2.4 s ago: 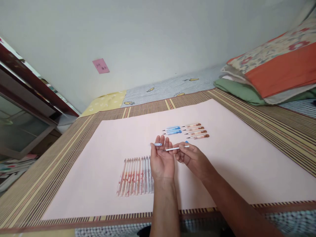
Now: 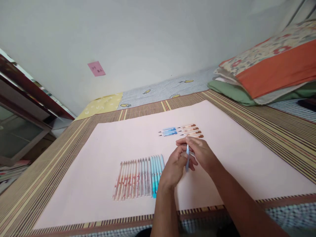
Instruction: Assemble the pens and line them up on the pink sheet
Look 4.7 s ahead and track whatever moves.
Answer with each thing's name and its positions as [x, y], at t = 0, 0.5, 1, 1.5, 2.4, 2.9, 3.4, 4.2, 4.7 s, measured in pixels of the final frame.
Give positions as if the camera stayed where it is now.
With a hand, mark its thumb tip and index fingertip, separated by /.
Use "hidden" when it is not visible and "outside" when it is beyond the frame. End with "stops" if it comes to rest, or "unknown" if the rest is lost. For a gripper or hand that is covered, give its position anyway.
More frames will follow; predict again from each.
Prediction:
pale blue pen front barrel: [188, 163] [172, 156] [173, 154] [176, 153] [181, 151] [181, 158] [183, 149] [183, 149] [184, 157]
white pen refill: [188, 151] [172, 144] [174, 146] [182, 148] hidden hidden hidden hidden hidden
blue pen upper barrel with clicker: [182, 146] [182, 146] [186, 145] [192, 136] [189, 139] [187, 135] [190, 133] [188, 133] [188, 134]
left hand: [190, 151]/[195, 152] [173, 143]/[178, 147] [175, 145]/[180, 148] [183, 149]/[187, 152] [182, 147]/[184, 152] [185, 150]/[181, 147] [188, 149]/[187, 143] [190, 147]/[176, 136] [191, 149]/[177, 136]
right hand: [185, 137]/[177, 141] [191, 137]/[190, 138] [185, 149]/[189, 149] [188, 138]/[187, 137] [184, 144]/[182, 142] [182, 147]/[179, 146] [184, 140]/[183, 140] [187, 139]/[179, 142] [185, 141]/[179, 144]

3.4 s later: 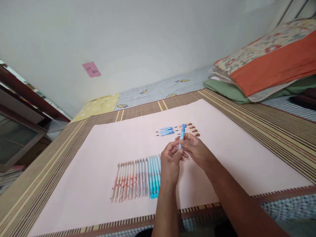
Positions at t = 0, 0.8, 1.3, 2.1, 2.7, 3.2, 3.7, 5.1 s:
pale blue pen front barrel: [180, 148] [180, 149] [181, 157] [184, 151] [175, 146] [165, 144] [167, 144] [164, 145]
blue pen upper barrel with clicker: [183, 133] [180, 133] [181, 134] [190, 131] [192, 132] [187, 137] [193, 140] [190, 142]
left hand: [184, 148]/[183, 143] [186, 146]/[172, 135] [187, 149]/[174, 136] [185, 147]/[191, 154] [179, 144]/[177, 143] [166, 143]/[166, 144] [169, 142]/[170, 144] [165, 142]/[164, 146]
right hand: [180, 140]/[179, 140] [183, 139]/[175, 142] [181, 141]/[175, 144] [184, 137]/[185, 142] [184, 134]/[181, 137] [198, 126]/[182, 132] [203, 131]/[189, 135] [180, 146]/[180, 140]

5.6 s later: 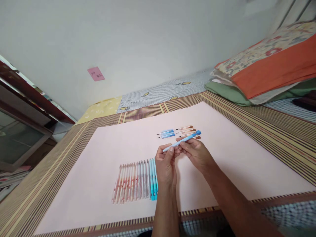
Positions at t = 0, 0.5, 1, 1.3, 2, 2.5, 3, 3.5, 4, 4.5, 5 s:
pale blue pen front barrel: [170, 147] [174, 149] [173, 150] [174, 151] [168, 161] [174, 154] [178, 160] [178, 159] [172, 156] [168, 153] [164, 153]
white pen refill: hidden hidden hidden hidden hidden hidden hidden hidden [179, 151] [167, 148] [162, 149]
blue pen upper barrel with clicker: [191, 136] [194, 136] [194, 137] [190, 134] [173, 139] [178, 137] [178, 138] [179, 139] [181, 138] [184, 144] [173, 148]
left hand: [174, 146]/[171, 146] [177, 147]/[175, 149] [175, 147]/[172, 154] [180, 149]/[177, 150] [172, 155]/[176, 163] [179, 153]/[177, 159] [179, 153]/[188, 160] [179, 151]/[185, 155] [180, 152]/[183, 155] [171, 148]/[172, 151] [172, 148]/[169, 149]
right hand: [181, 142]/[178, 140] [183, 141]/[180, 142] [181, 142]/[179, 144] [184, 138]/[180, 141] [169, 147]/[166, 152] [173, 146]/[177, 151] unknown

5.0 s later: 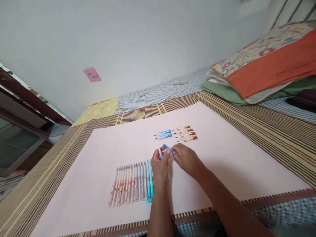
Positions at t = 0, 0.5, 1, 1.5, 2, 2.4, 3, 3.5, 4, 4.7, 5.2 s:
pale blue pen front barrel: [161, 155] [156, 154] [157, 154] [158, 156] [159, 157] [162, 157] [162, 157] [162, 157] [163, 152] [152, 154] [162, 154]
white pen refill: [159, 150] [152, 150] [154, 151] [152, 151] [153, 151] [156, 151] [156, 151] [156, 151] [161, 146] [150, 148] [161, 146]
blue pen upper barrel with clicker: [170, 149] [168, 149] [168, 146] [166, 146] [168, 145] [171, 146] [171, 146] [170, 145] [176, 144] [162, 148] [172, 143]
left hand: [169, 149]/[166, 150] [162, 147]/[162, 152] [165, 150]/[163, 149] [162, 149]/[161, 150] [163, 149]/[163, 152] [166, 149]/[166, 152] [166, 149]/[166, 153] [166, 150]/[166, 153] [169, 146]/[170, 150] [160, 147]/[157, 150] [171, 147]/[168, 149]
right hand: [175, 153]/[174, 155] [188, 140]/[186, 140] [190, 142]/[185, 143] [188, 145]/[187, 148] [180, 140]/[180, 139] [178, 142]/[177, 140] [178, 142]/[176, 140] [175, 145]/[173, 138] [175, 145]/[171, 144] [168, 156]/[168, 149] [173, 142]/[171, 145]

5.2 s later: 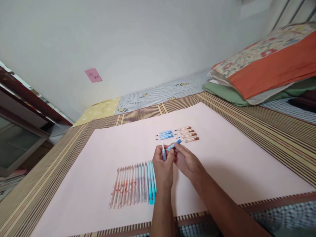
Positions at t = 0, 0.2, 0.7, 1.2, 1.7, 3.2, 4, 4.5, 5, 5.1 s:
pale blue pen front barrel: [164, 155] [166, 156] [171, 158] [175, 160] [177, 155] [176, 154] [176, 158] [177, 154] [179, 160] [179, 154]
white pen refill: [163, 147] [170, 147] [176, 149] hidden hidden hidden hidden hidden hidden hidden
blue pen upper barrel with clicker: [174, 144] [182, 140] [184, 137] [182, 142] [182, 142] [180, 140] [181, 140] [179, 139] [184, 135] [184, 136]
left hand: [173, 148]/[170, 150] [171, 148]/[177, 155] [176, 151]/[181, 158] [182, 158]/[184, 159] [177, 150]/[179, 156] [179, 152]/[177, 154] [180, 153]/[175, 149] [182, 152]/[170, 142] [180, 152]/[186, 159] [182, 153]/[184, 159]
right hand: [175, 143]/[173, 146] [181, 139]/[180, 140] [182, 138]/[181, 139] [182, 144]/[178, 143] [180, 145]/[178, 145] [175, 149]/[175, 150] [174, 147]/[181, 151] [176, 149]/[178, 154] [180, 143]/[185, 148] [179, 143]/[186, 149]

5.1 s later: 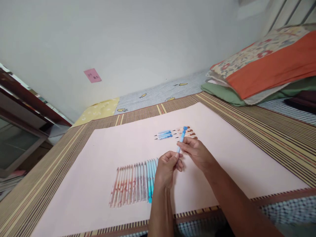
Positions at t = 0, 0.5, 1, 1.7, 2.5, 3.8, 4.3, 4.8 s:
pale blue pen front barrel: [178, 153] [171, 150] [171, 150] [164, 149] [162, 149] [167, 165] [162, 168] [162, 169]
blue pen upper barrel with clicker: [183, 135] [186, 134] [185, 136] [184, 139] [184, 142] [174, 184] [169, 187] [169, 187]
left hand: [181, 152]/[183, 158] [175, 149]/[172, 147] [175, 149]/[171, 148] [165, 149]/[165, 149] [163, 148]/[164, 150] [128, 154]/[129, 152] [134, 153]/[134, 151] [129, 159]/[130, 156]
right hand: [178, 142]/[185, 148] [180, 137]/[182, 143] [178, 139]/[180, 145] [192, 130]/[180, 136] [193, 132]/[176, 140] [167, 173]/[166, 163] [164, 172]/[167, 171] [173, 184]/[169, 185]

